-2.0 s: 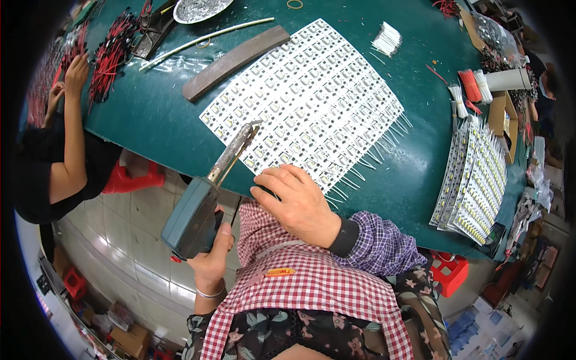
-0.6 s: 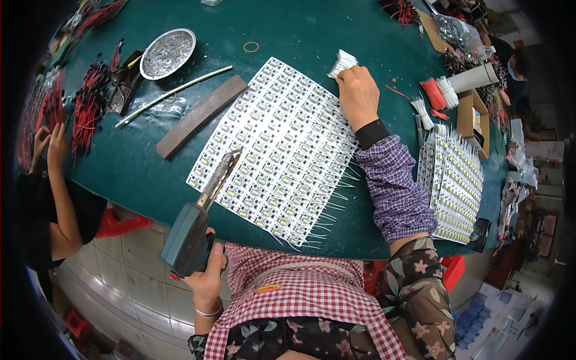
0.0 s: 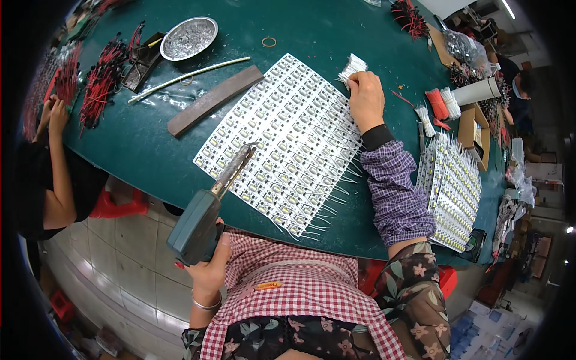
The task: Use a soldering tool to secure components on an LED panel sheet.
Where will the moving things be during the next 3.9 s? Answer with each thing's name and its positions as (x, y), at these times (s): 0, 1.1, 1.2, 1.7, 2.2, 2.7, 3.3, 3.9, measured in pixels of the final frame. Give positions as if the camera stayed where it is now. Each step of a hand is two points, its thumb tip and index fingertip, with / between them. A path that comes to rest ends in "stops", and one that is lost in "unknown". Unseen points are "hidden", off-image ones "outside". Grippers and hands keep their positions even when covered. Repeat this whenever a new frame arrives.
teal soldering gun: (200, 219) (212, 175) (211, 177) (226, 181) (200, 227) (220, 246) stops
small bunch of white wires: (349, 82) (266, 205) (264, 207) (263, 218) (275, 190) stops
left hand: (224, 237)/(212, 217) (244, 198)/(234, 180) (241, 200)/(234, 182) (250, 207)/(248, 191) (228, 245)/(213, 224) (236, 260)/(228, 250) stops
right hand: (350, 81)/(351, 81) (272, 210)/(268, 204) (271, 212)/(267, 206) (268, 220)/(265, 215) (286, 195)/(278, 187) stops

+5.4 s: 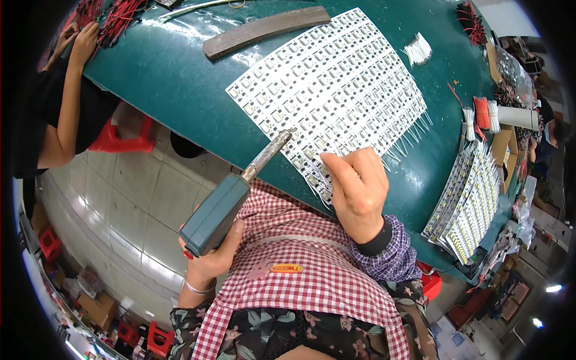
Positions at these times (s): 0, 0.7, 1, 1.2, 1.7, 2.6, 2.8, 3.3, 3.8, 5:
teal soldering gun: (221, 207) (230, 208) (232, 209) (233, 207) (225, 211) (229, 213) (231, 211) (219, 211) (217, 212) (224, 217)
small bunch of white wires: (320, 157) (306, 148) (305, 148) (305, 147) (304, 149) (301, 154) (300, 153) (300, 153) (308, 160) (296, 157)
right hand: (335, 170)/(326, 155) (323, 156)/(313, 149) (320, 155)/(313, 149) (318, 154)/(313, 147) unknown

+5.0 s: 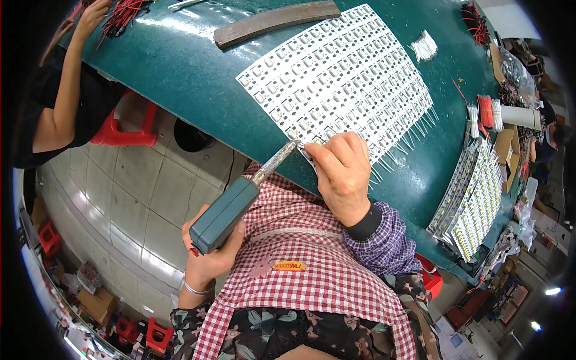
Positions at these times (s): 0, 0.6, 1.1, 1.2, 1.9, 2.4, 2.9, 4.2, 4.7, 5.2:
teal soldering gun: (229, 209) (212, 216) (219, 213) (221, 213) (186, 220) (40, 252) (178, 193) (207, 195) (204, 198) (201, 197)
small bunch of white wires: (304, 148) (308, 148) (299, 152) (299, 152) (299, 151) (299, 154) (286, 137) (282, 133) (281, 133) (292, 139)
left hand: (240, 225)/(235, 215) (230, 231)/(224, 218) (232, 231)/(226, 220) (234, 230)/(228, 219) (203, 233)/(187, 216) (67, 267)/(43, 231) (195, 213)/(183, 189) (219, 215)/(212, 204) stops
right hand: (319, 157)/(312, 146) (319, 157)/(314, 147) (310, 163)/(306, 152) (309, 162)/(305, 152) (309, 163)/(306, 152) (313, 170)/(309, 156) (297, 146)/(294, 139) (291, 146)/(288, 135) (291, 147)/(288, 136) (300, 147)/(302, 139)

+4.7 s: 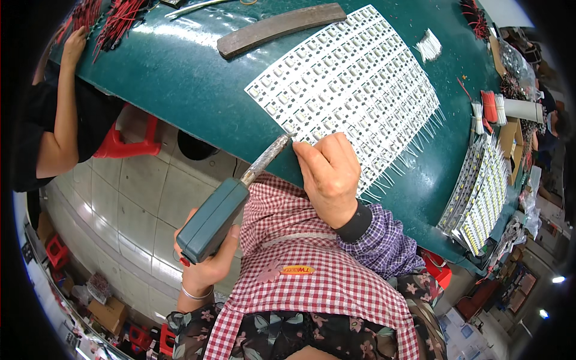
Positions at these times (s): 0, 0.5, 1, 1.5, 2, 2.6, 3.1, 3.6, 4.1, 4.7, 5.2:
teal soldering gun: (219, 211) (216, 210) (226, 209) (218, 214) (220, 209) (226, 205) (235, 201) (223, 206) (222, 175) (232, 171) (223, 199)
small bunch of white wires: (293, 143) (306, 149) (302, 140) (303, 139) (313, 137) (309, 136) (308, 136) (307, 137) hidden hidden hidden
small bunch of white wires: hidden hidden hidden hidden hidden hidden hidden hidden hidden (424, 51) (322, 130)
left hand: (234, 229)/(224, 214) (234, 229)/(224, 215) (239, 229)/(232, 215) (237, 230)/(226, 215) (239, 227)/(229, 210) (242, 224)/(233, 208) (248, 222)/(243, 210) (241, 224)/(232, 206) (248, 197)/(236, 171) (255, 193)/(247, 170) (247, 220)/(232, 192)
right hand: (304, 156)/(301, 146) (315, 157)/(317, 150) (311, 146)/(311, 139) (311, 146)/(311, 139) (322, 144)/(322, 138) (318, 138)/(319, 134) (318, 139)/(318, 136) (316, 140)/(316, 138) (413, 87)/(417, 83) (423, 53)/(428, 53) (330, 137)/(331, 130)

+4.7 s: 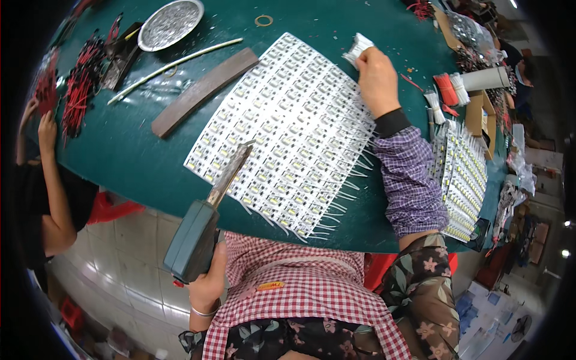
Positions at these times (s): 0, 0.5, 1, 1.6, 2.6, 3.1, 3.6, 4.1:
teal soldering gun: (196, 232) (196, 256) (205, 257) (210, 255) (203, 253) (210, 248) (203, 255) (204, 251)
small bunch of white wires: (357, 58) (258, 182) (255, 183) (255, 183) (257, 183) (257, 181) (257, 180) (263, 175)
left hand: (219, 246)/(208, 229) (220, 269)/(201, 249) (225, 271)/(214, 260) (226, 269)/(219, 261) (223, 267)/(212, 255) (227, 264)/(220, 255) (222, 266)/(211, 256) (224, 264)/(212, 253)
right hand: (357, 61)/(362, 60) (269, 185)/(266, 182) (267, 188)/(262, 183) (268, 189)/(262, 182) (269, 187)/(264, 182) (270, 186)/(263, 180) (271, 187)/(263, 179) (279, 182)/(271, 173)

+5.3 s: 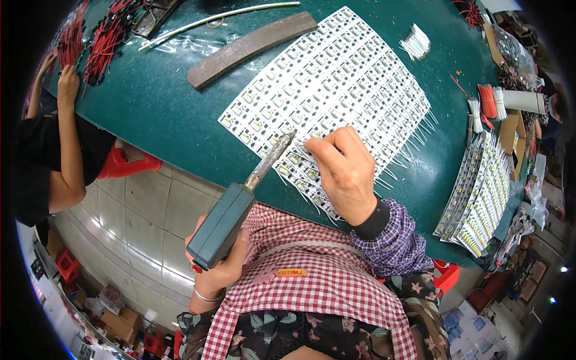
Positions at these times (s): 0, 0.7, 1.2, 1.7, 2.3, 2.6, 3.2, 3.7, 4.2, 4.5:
teal soldering gun: (225, 218) (231, 209) (234, 206) (229, 210) (233, 205) (236, 202) (234, 206) (226, 208) (235, 204) (223, 209)
small bunch of white wires: (302, 144) (307, 138) (306, 137) (310, 140) (310, 131) stops
left hand: (243, 235)/(235, 221) (247, 228)/(241, 217) (249, 223)/(244, 214) (248, 228)/(239, 214) (248, 223)/(243, 212) (251, 220)/(248, 210) (249, 222)/(243, 210) (248, 225)/(240, 214) (250, 221)/(243, 210) (246, 226)/(238, 212)
right hand: (316, 152)/(311, 144) (319, 145)/(316, 138) (317, 146)/(316, 138) (321, 150)/(320, 142) (324, 139)/(321, 133) stops

